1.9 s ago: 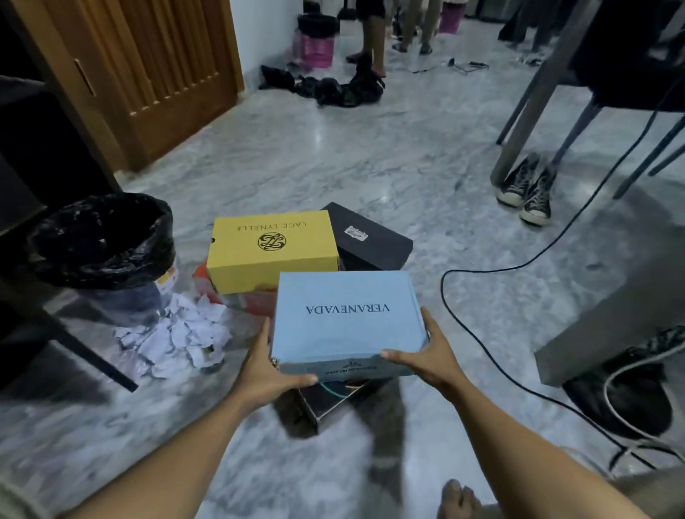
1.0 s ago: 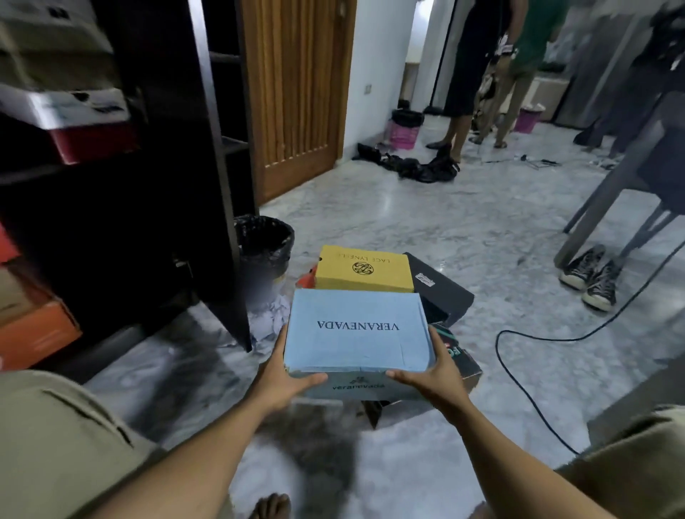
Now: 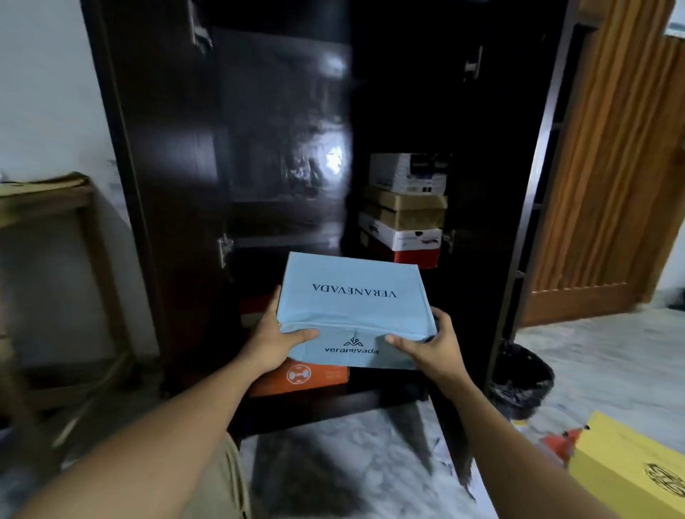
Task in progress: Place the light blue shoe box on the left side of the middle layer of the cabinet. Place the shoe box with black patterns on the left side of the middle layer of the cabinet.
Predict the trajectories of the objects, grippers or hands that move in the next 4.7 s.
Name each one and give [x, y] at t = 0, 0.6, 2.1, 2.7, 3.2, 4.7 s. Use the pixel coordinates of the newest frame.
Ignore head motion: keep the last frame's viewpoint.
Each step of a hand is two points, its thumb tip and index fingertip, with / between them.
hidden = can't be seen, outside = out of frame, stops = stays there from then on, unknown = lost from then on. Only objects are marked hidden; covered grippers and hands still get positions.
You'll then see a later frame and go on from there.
light blue Veranevada shoe box: [355, 308] [310, 257] [291, 243] stops
left hand: [312, 338]/[298, 292] [275, 274]/[243, 253] [294, 260]/[267, 241] [428, 361]/[407, 339] outside/[583, 495] outside
right hand: [389, 344]/[421, 314] [349, 264]/[365, 249] [323, 269]/[335, 237] [443, 402]/[463, 371] outside outside

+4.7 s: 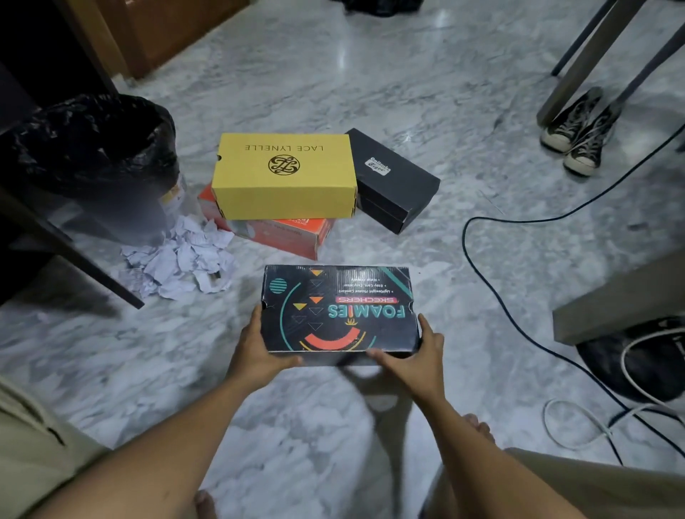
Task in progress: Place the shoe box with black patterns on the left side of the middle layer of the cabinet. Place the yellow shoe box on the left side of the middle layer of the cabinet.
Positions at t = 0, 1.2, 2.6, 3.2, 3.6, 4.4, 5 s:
black patterned Foamies shoe box: [339, 312] [37, 493] hidden hidden hidden hidden hidden
left hand: [306, 362]/[274, 302] [41, 496]/outside unknown
right hand: [370, 352]/[414, 313] [176, 438]/[213, 357] unknown

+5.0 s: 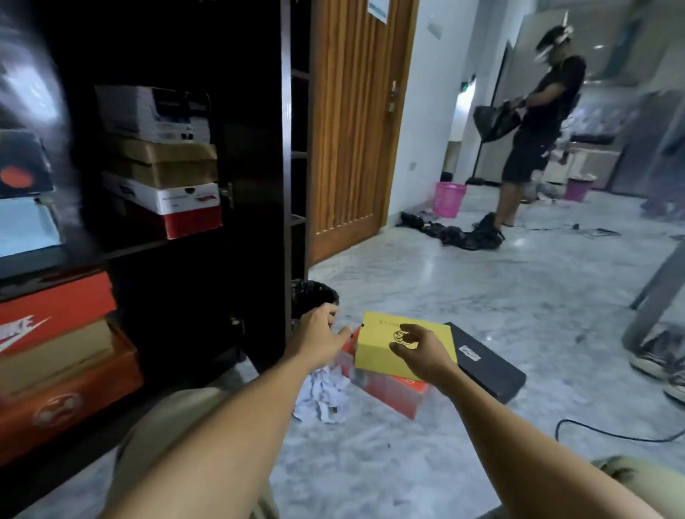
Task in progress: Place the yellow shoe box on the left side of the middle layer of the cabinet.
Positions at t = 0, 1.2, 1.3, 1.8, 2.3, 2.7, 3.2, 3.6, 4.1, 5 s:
yellow Lace Lynelle shoe box: [398, 345] [403, 339] [403, 338] [400, 355] [402, 378] [354, 428] [179, 407] [48, 294] outside outside
left hand: [351, 325]/[338, 307] [381, 360]/[360, 335] [382, 360]/[360, 333] [377, 376]/[351, 336] [377, 399]/[347, 356] [320, 458]/[290, 401] [119, 463]/[89, 401] outside outside outside
right hand: [390, 344]/[400, 328] [428, 361]/[454, 351] [427, 364]/[447, 351] [420, 376]/[443, 349] [428, 401]/[447, 370] [390, 459]/[409, 414] [229, 426]/[252, 374] [132, 313]/[150, 270] [29, 119]/[80, 105] outside

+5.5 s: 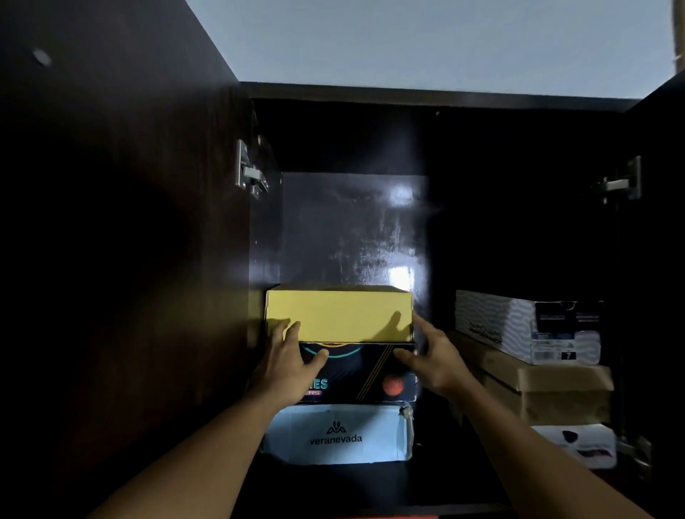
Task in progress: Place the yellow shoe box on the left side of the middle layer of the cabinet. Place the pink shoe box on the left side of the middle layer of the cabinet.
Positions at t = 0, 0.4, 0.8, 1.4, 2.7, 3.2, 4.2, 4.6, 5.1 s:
pink GoWalk shoe box: hidden hidden hidden hidden hidden hidden outside [390, 438] [369, 261]
left hand: [325, 346]/[297, 317] [440, 490]/[387, 424] outside unknown
right hand: [396, 353]/[408, 314] [520, 513]/[547, 450] unknown

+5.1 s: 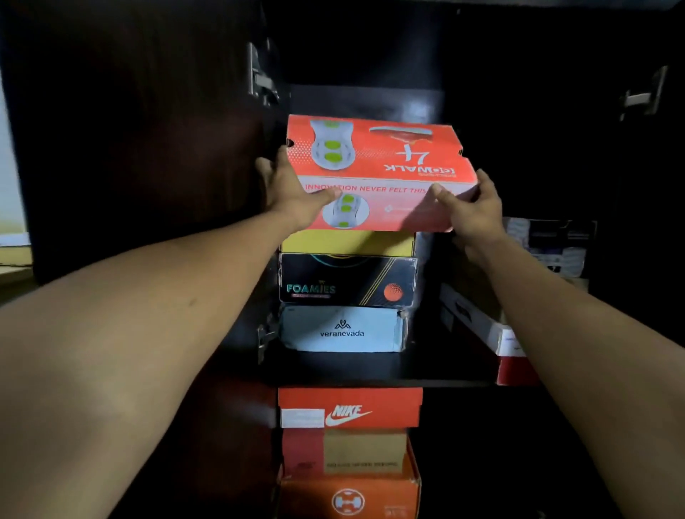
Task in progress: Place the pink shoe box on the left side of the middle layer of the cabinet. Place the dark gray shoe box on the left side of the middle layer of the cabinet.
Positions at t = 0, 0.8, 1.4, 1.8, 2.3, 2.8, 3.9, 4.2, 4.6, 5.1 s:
pink GoWalk shoe box: [377, 174] [350, 182] stops
left hand: [339, 191]/[294, 156] [322, 230]/[304, 197] [340, 224]/[317, 198] [418, 306]/[393, 282] outside outside outside outside outside outside
right hand: [429, 187]/[464, 175] [393, 225]/[402, 206] [406, 223]/[428, 194] [464, 309]/[493, 278] outside unknown

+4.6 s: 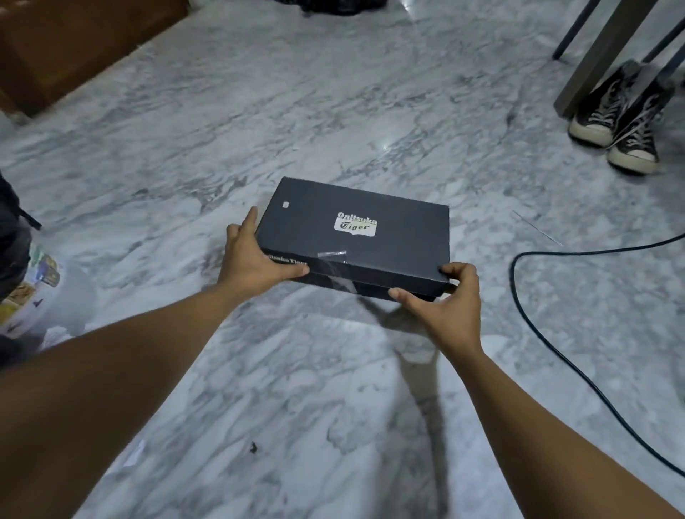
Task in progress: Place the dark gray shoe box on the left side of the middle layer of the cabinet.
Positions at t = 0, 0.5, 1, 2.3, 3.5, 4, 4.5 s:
dark gray Onitsuka Tiger shoe box: [355, 235] [334, 281] outside hidden hidden hidden hidden
left hand: [307, 268]/[253, 209] [289, 330]/[245, 264] outside unknown
right hand: [394, 291]/[438, 265] [384, 333]/[423, 278] outside unknown

